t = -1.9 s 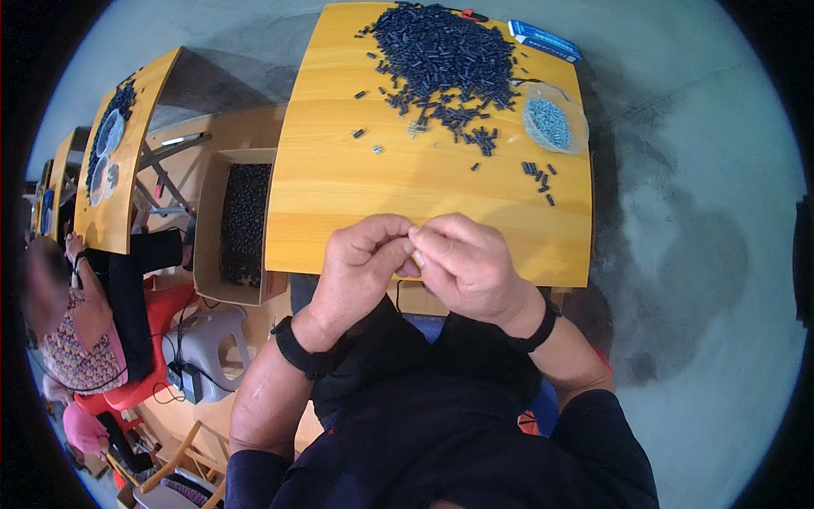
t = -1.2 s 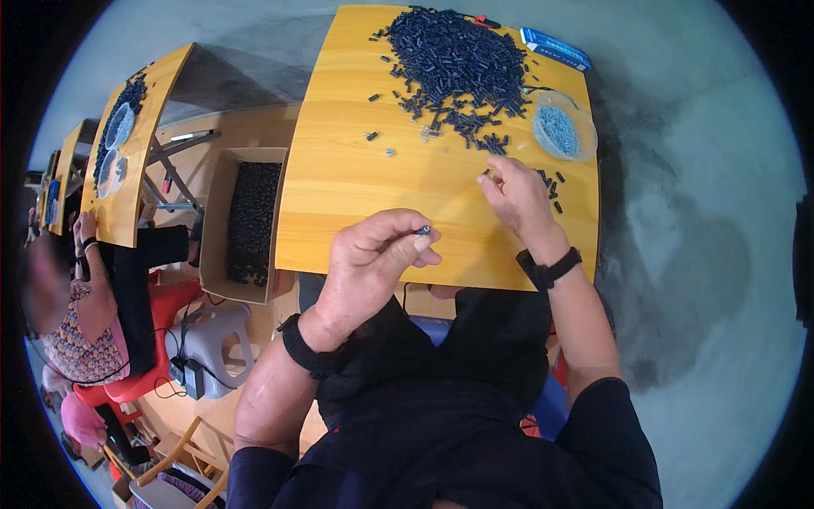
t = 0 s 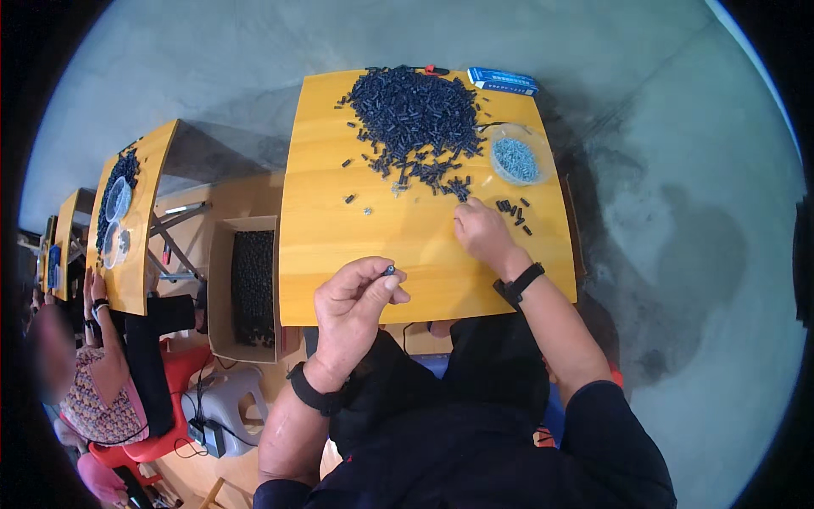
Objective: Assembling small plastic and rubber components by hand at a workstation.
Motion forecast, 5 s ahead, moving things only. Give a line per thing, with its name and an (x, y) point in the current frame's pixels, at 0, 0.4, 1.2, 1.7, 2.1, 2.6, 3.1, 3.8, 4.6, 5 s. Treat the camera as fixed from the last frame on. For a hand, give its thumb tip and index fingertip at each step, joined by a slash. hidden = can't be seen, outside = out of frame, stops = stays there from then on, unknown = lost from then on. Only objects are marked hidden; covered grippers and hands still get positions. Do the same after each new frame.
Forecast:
dark blue plastic sleeve: (389, 270) (400, 266) (415, 281) (415, 280) (414, 280) (413, 280) (412, 280) (410, 275) (414, 288) (418, 300)
small dark insert: hidden (440, 234) (428, 276) (425, 277) (423, 279) (420, 275) (421, 277) (420, 273) hidden hidden
left hand: (390, 280)/(392, 268) (399, 278)/(399, 260) (413, 291)/(415, 277) (414, 291)/(417, 277) unknown
right hand: (461, 220)/(465, 221) (447, 236)/(442, 238) (437, 271)/(427, 278) (433, 270)/(426, 277) (431, 272)/(424, 279) (427, 267)/(424, 273) (428, 265)/(425, 275) (427, 261)/(420, 269) (428, 276)/(399, 298) (416, 288)/(392, 316)

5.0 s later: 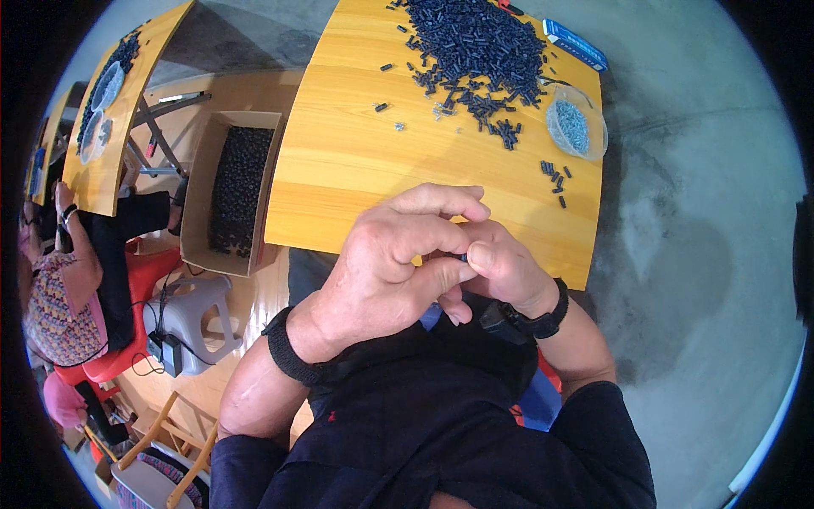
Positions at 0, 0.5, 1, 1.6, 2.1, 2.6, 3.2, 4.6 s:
dark blue plastic sleeve: (460, 257) (455, 257) (453, 255) (451, 254) (464, 283) (471, 283) (469, 258) (460, 246)
left hand: (461, 261)/(477, 253) (455, 272)/(471, 251) (452, 277)/(469, 264) (450, 276)/(463, 253) (469, 304)/(490, 288) (477, 295)/(486, 280) (472, 273)/(480, 245) (461, 259)/(472, 239)
right hand: (463, 241)/(416, 266) (467, 229)/(445, 285) (439, 251)/(429, 293) (464, 220)/(431, 276) (471, 268)/(462, 306) (483, 255)/(453, 314) (493, 222)/(456, 291) (475, 232)/(463, 242)

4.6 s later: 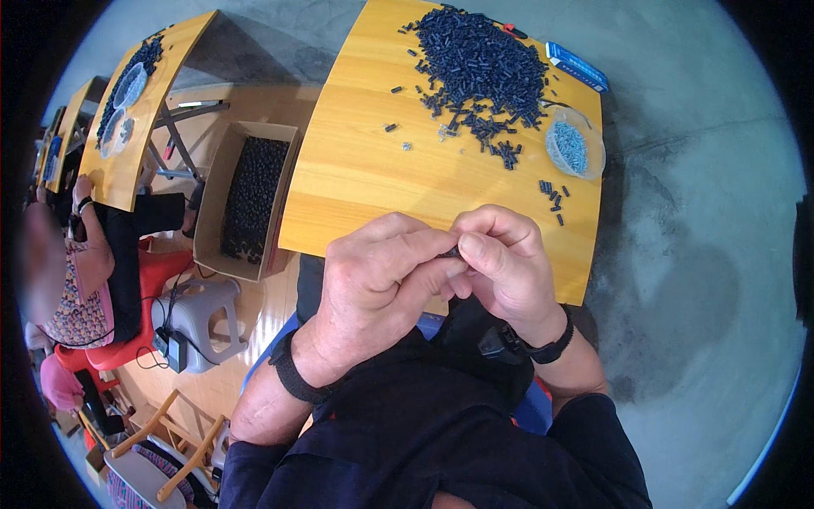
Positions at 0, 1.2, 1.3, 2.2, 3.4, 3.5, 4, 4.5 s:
left hand: (452, 263)/(461, 245) (437, 260)/(439, 239) (444, 268)/(446, 243) (436, 256)/(442, 242) (457, 299)/(461, 276) (445, 283)/(459, 272) (445, 279)/(457, 250) (437, 257)/(435, 238)
right hand: (465, 239)/(456, 249) (461, 232)/(455, 251) (460, 235)/(454, 254) (459, 231)/(446, 254) (441, 262)/(434, 304) (441, 251)/(426, 293) (440, 253)/(434, 287) (435, 234)/(426, 266)

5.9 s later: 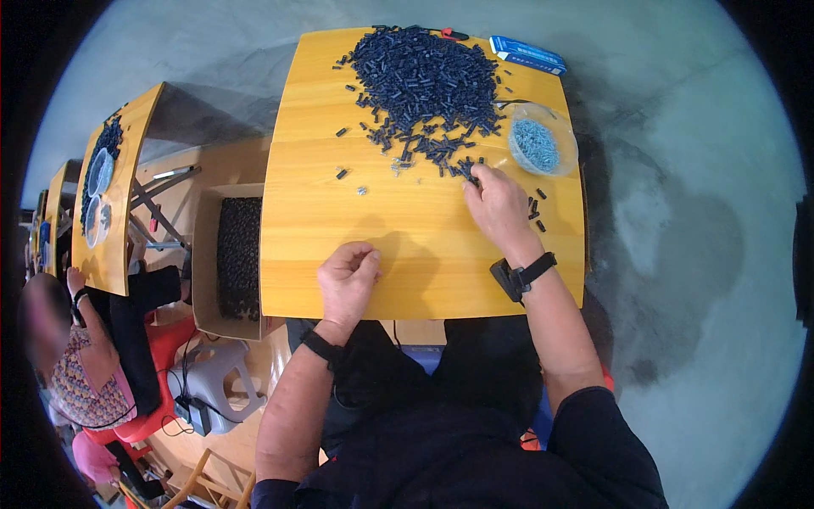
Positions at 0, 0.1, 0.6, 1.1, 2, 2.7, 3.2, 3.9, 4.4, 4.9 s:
dark blue plastic sleeve: (473, 181) (472, 180) (471, 188) (418, 257) hidden (392, 275) (385, 258) (397, 267) (408, 278) (411, 278)
tiny metal spring: hidden hidden hidden hidden hidden hidden hidden (411, 239) (421, 271) hidden
left hand: (374, 253)/(373, 249) (375, 252)/(374, 248) (378, 254)/(377, 248) (408, 264)/(414, 251) (395, 265)/(408, 265) (396, 284)/(396, 277) (391, 265)/(388, 255) (401, 279)/(401, 264) (413, 289)/(412, 274) (413, 288)/(414, 277)
right hand: (470, 185)/(477, 183) (470, 183)/(475, 181) (467, 192)/(473, 192) (424, 263)/(423, 256) (408, 274)/(409, 268) (422, 215)/(423, 215) (424, 177)/(430, 179) (429, 236)/(414, 235) (428, 271)/(421, 272) (425, 278)/(418, 277)

